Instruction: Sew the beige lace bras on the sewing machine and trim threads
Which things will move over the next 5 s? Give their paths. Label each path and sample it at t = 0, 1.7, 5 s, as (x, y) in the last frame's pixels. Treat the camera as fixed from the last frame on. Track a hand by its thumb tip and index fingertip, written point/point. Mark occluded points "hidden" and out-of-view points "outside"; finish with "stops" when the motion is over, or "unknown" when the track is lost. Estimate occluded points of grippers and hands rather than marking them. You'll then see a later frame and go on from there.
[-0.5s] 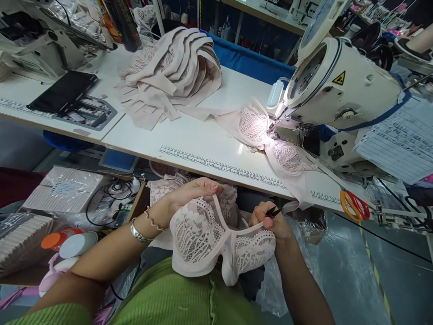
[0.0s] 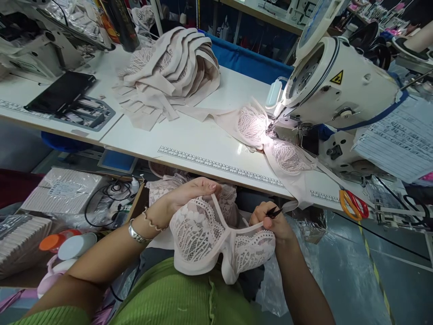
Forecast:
beige lace bra: (225, 242) (211, 195) outside
left hand: (222, 190)/(204, 197) (168, 155)/(226, 165) (36, 181)/(32, 181)
right hand: (266, 226)/(270, 227) (259, 184)/(262, 192) unknown

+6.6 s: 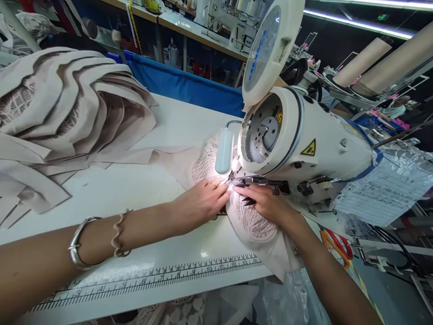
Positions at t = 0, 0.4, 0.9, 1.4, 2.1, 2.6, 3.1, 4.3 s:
beige lace bra: (230, 191) (229, 190) (226, 192) (229, 198) (223, 200) (216, 199) (215, 196) (211, 191)
orange and black thread snips: (249, 200) (246, 203) (244, 199) (247, 190) (244, 204) (245, 204) (245, 210) (248, 209)
left hand: (215, 199)/(230, 197) (217, 190)/(228, 194) (217, 183)/(224, 190) (222, 211)/(230, 194) (214, 197)/(228, 191) (213, 182)/(224, 187) (223, 198)/(224, 210) (226, 205)/(223, 208)
right hand: (254, 197)/(233, 188) (251, 200)/(232, 188) (247, 197)/(239, 192) (247, 191)/(244, 188) (255, 196)/(234, 190) (251, 195)/(234, 189) (246, 195)/(238, 206) (251, 199)/(234, 202)

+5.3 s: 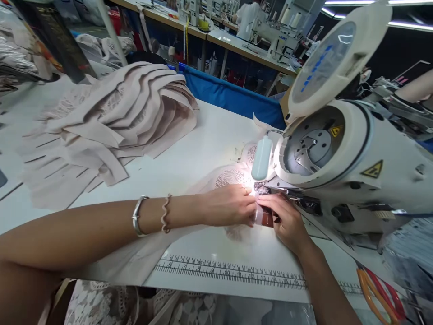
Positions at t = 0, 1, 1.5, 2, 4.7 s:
beige lace bra: (233, 188) (233, 187) (232, 184) (234, 179) (229, 178)
orange and black thread snips: (275, 218) (272, 223) (272, 224) (272, 222) (261, 215)
left hand: (253, 222)/(246, 212) (247, 201)/(249, 203) (247, 203)/(245, 202) (249, 211)/(252, 217) (205, 175)/(207, 178)
right hand: (272, 208)/(257, 204) (273, 208)/(257, 205) (273, 208)/(255, 203) (270, 207)/(258, 203) (255, 207)/(252, 203)

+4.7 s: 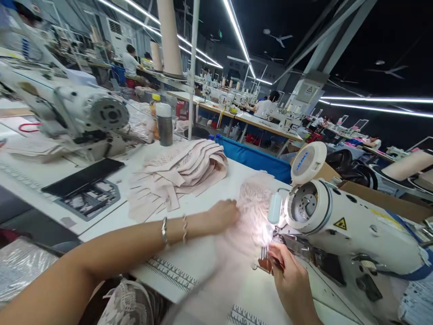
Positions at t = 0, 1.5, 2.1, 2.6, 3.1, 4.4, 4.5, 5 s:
beige lace bra: (249, 221) outside hidden hidden hidden outside outside outside
orange and black thread snips: (276, 263) outside outside outside outside hidden hidden hidden
left hand: (229, 215)/(230, 218) outside outside outside outside outside outside outside
right hand: (271, 251)/(268, 249) outside outside outside unknown

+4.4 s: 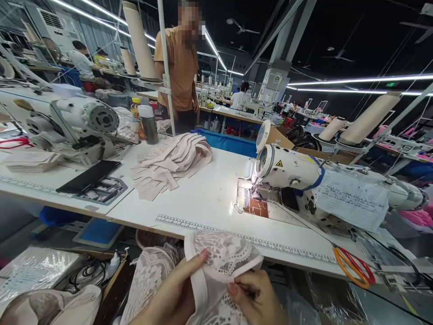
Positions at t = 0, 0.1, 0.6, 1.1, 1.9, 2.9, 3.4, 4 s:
beige lace bra: (220, 278) (214, 267) (208, 231) (240, 248) (243, 235) (243, 229) (239, 285) (235, 226)
orange and black thread snips: hidden hidden hidden (269, 286) (270, 275) (270, 266) stops
left hand: (206, 248)/(226, 244) (199, 242)/(225, 242) (185, 218)/(221, 211) (189, 226)/(197, 211) (188, 218)/(202, 202) (188, 212)/(198, 204) unknown
right hand: (232, 288)/(229, 291) (239, 285)/(236, 292) (246, 312)/(247, 295) (276, 266)/(285, 264) (276, 255)/(291, 263) (275, 249)/(287, 257) (288, 266)/(284, 279) (276, 246)/(286, 256)

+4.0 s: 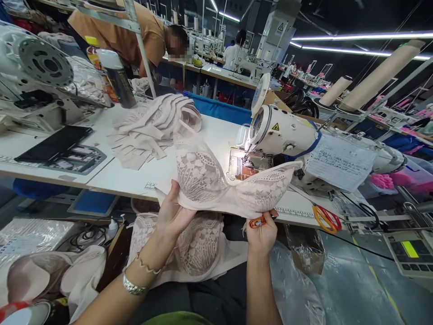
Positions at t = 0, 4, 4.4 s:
beige lace bra: (227, 191) (183, 229) (183, 229)
stack of beige lace bra pieces: (154, 126) hidden (164, 113)
orange and black thread snips: (257, 222) (259, 188) (259, 188)
right hand: (264, 207)/(273, 215) (261, 187)/(253, 181) (261, 189)/(252, 182)

